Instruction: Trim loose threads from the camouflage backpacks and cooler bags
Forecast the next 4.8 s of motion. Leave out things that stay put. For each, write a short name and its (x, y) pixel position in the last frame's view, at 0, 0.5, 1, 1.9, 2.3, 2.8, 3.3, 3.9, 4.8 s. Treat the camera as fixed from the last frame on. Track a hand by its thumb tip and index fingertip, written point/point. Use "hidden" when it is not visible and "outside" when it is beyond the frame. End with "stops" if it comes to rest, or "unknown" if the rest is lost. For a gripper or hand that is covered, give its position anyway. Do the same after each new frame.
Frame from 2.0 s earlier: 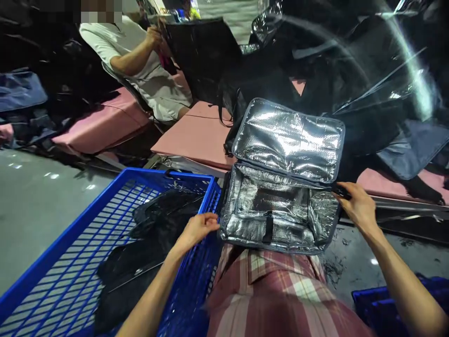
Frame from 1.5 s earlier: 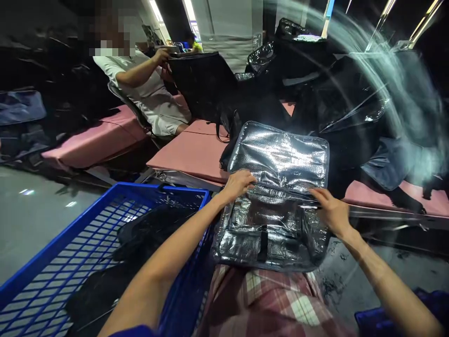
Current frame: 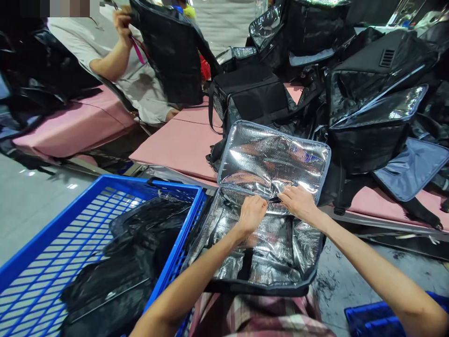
black thread snips: (278, 198) (277, 198) (263, 194) (261, 195) (260, 197) (261, 196) (249, 192) (251, 192) (254, 197)
left hand: (266, 205)/(266, 208) (250, 200)/(251, 199) (241, 188)/(241, 191) (252, 200)/(251, 204) (251, 205)/(250, 210) (247, 212)/(241, 219) (238, 187)/(241, 193) (239, 191)/(241, 193) (242, 193)/(242, 196)
right hand: (283, 201)/(282, 199) (281, 198)/(281, 197) (267, 196)/(267, 193) (269, 194)/(265, 193) (266, 195)/(265, 196) (263, 196)/(265, 195) (254, 189)/(251, 190) (256, 190)/(256, 192) (256, 198)/(255, 195)

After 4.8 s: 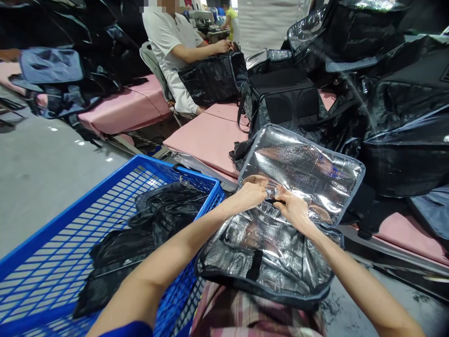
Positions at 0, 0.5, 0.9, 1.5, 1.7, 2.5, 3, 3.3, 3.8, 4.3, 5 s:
cooler bag with silver foil lining: (281, 213) (283, 214) (292, 216) (291, 208) stops
black thread snips: (274, 201) (296, 206) (312, 232) (307, 230) (309, 212) (297, 210) (310, 218) (323, 213) (311, 222) (307, 220) (309, 224)
left hand: (263, 195)/(262, 198) (258, 191)/(258, 204) (269, 196)/(268, 213) (286, 212)/(286, 220) (283, 213)/(284, 220) (281, 213)/(283, 222) (296, 221)/(298, 216) (296, 217)/(294, 223) (293, 209)/(293, 217) (289, 208)/(290, 215) (295, 218)/(295, 218)
right hand: (276, 203)/(275, 200) (292, 211)/(291, 203) (321, 228)/(311, 222) (313, 225)/(308, 219) (310, 217)/(310, 209) (298, 214)/(297, 210) (308, 219)/(307, 215) (321, 220)/(320, 212) (311, 222)/(309, 219) (309, 220)/(307, 221) (317, 228)/(315, 228)

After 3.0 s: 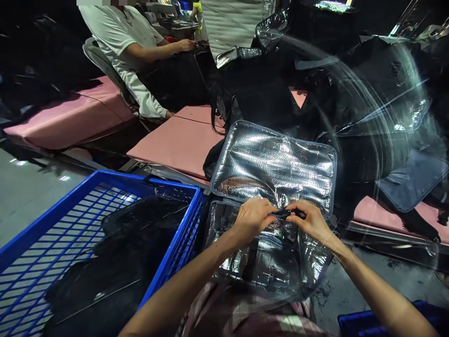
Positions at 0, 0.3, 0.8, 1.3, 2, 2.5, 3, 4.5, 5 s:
black thread snips: (288, 213) (299, 207) (289, 217) (285, 217) (288, 220) (284, 218) (291, 213) (278, 185) (247, 187)
left hand: (275, 219)/(277, 214) (275, 215)/(274, 221) (271, 208)/(271, 216) (266, 207)/(268, 214) (274, 216)/(275, 216) (272, 214)/(273, 219) (256, 231)/(250, 238) (237, 184)/(240, 184) (232, 185)/(236, 186)
right hand: (286, 215)/(285, 212) (298, 214)/(297, 206) (289, 218)/(288, 215) (287, 216)/(286, 217) (295, 223)/(294, 222) (288, 221)/(288, 219) (287, 218)/(287, 209) (270, 191)/(272, 195) (250, 188)/(253, 189)

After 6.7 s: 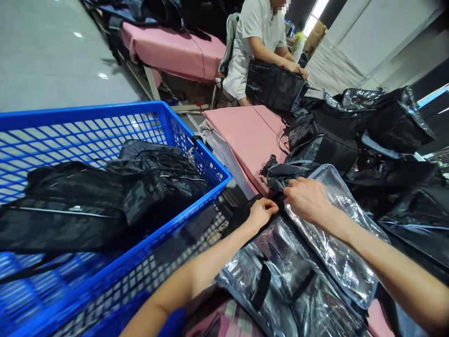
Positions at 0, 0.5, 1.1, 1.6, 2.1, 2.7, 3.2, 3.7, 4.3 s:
cooler bag with silver foil lining: (302, 248) (297, 250) (298, 251) (300, 257) (310, 259) (325, 264) (320, 259) (332, 267) (323, 261)
black thread snips: (288, 187) hidden hidden hidden (356, 248) (333, 261) (338, 273) (344, 272) (337, 268)
left hand: (275, 209)/(277, 209) (275, 209)/(277, 211) (276, 210)/(276, 211) (271, 207)/(274, 208) (312, 243)/(311, 244) (315, 237)/(313, 242) (322, 254)/(317, 253) unknown
right hand: (287, 198)/(291, 199) (272, 196)/(272, 198) (270, 199)/(270, 202) (268, 201)/(268, 205) (348, 246)/(344, 237) (339, 263)/(334, 260) (345, 280)/(338, 274) (352, 278)/(348, 272) (344, 271)/(338, 267)

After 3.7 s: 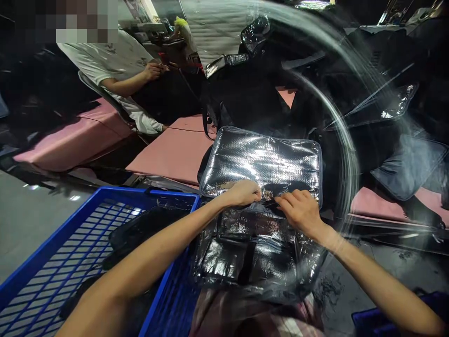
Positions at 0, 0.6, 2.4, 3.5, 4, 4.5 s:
black thread snips: (274, 203) (271, 203) (274, 204) (273, 207) (273, 208) (270, 216)
right hand: (281, 202)/(278, 200) (276, 202)/(274, 201) (282, 203)/(276, 202) (279, 205)/(276, 203) (281, 206)/(277, 205) (280, 210)/(273, 210)

